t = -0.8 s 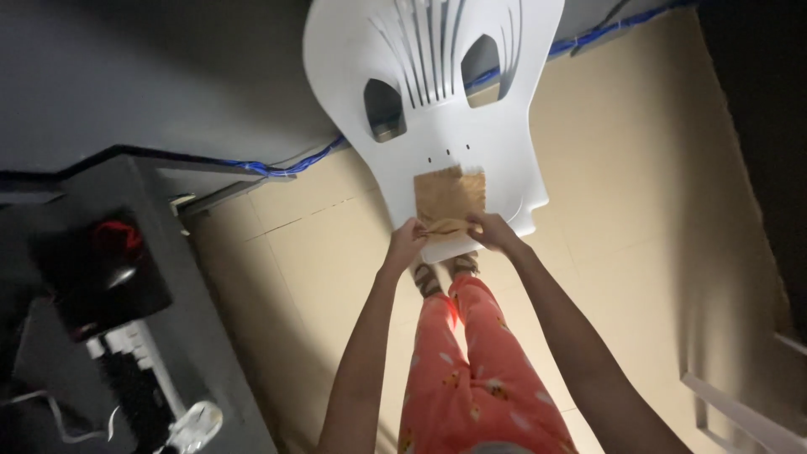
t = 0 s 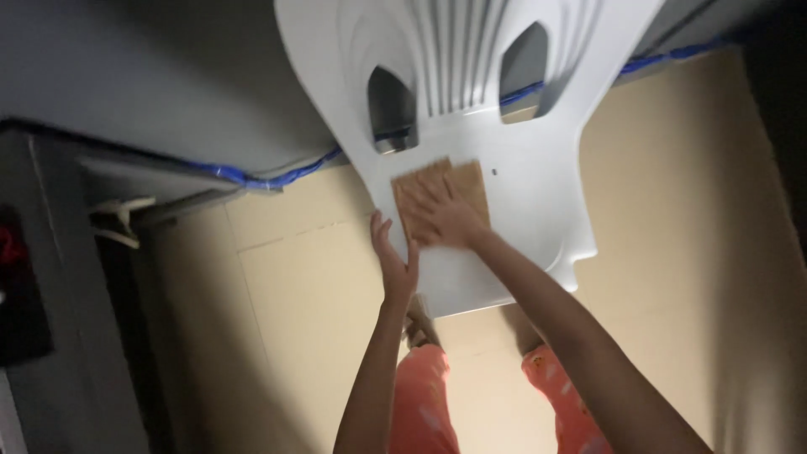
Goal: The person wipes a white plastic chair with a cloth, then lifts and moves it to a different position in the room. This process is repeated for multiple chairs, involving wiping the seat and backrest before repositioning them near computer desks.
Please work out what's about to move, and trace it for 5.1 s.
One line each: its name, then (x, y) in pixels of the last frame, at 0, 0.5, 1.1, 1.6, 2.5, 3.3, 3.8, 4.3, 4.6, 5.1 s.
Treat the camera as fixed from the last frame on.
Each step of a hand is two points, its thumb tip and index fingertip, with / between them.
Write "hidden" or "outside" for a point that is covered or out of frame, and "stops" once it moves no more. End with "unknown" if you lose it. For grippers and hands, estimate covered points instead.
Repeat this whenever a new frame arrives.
brown cleaning cloth: (441, 202) (432, 234) (428, 165) (490, 264) (537, 277) (567, 232) (446, 218) (345, 83) (331, 7) (335, 21)
left hand: (414, 240)/(391, 222) (415, 250)/(376, 227) (426, 246)/(396, 229) (501, 260)/(482, 235) (496, 232)/(476, 203) (506, 232)/(493, 201) (433, 219)/(408, 200) (323, 145)/(291, 113) (247, 90)/(226, 35) (327, 71)/(259, 21)
right hand: (413, 241)/(399, 201) (406, 265)/(394, 226) (393, 198)/(388, 155) (478, 305)/(459, 270) (512, 304)/(505, 265) (540, 259)/(549, 220) (428, 240)/(420, 209) (334, 136)/(322, 96) (294, 72)/(273, 8) (315, 103)/(294, 46)

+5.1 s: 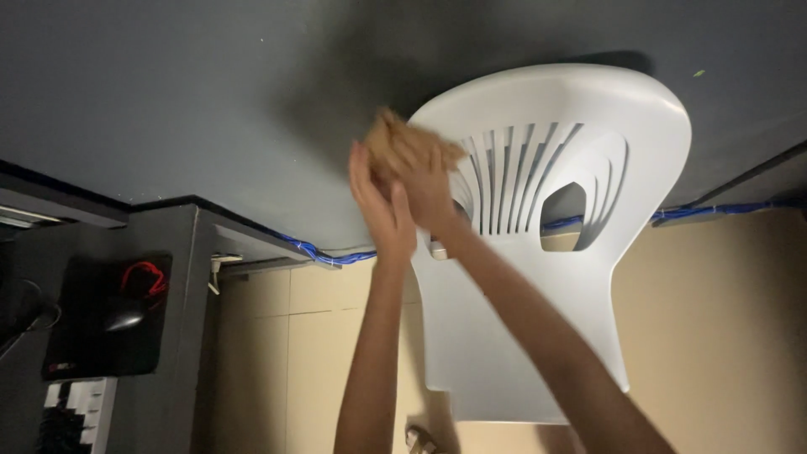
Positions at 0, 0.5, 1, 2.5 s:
brown cleaning cloth: (410, 149) (486, 98) (543, 103) (517, 115)
left hand: (398, 182)/(365, 150) (492, 130)/(474, 90) (499, 127)/(489, 93) (494, 160)/(472, 122)
right hand: (385, 197)/(380, 161) (487, 129)/(480, 99) (531, 120)/(531, 71) (483, 146)/(467, 116)

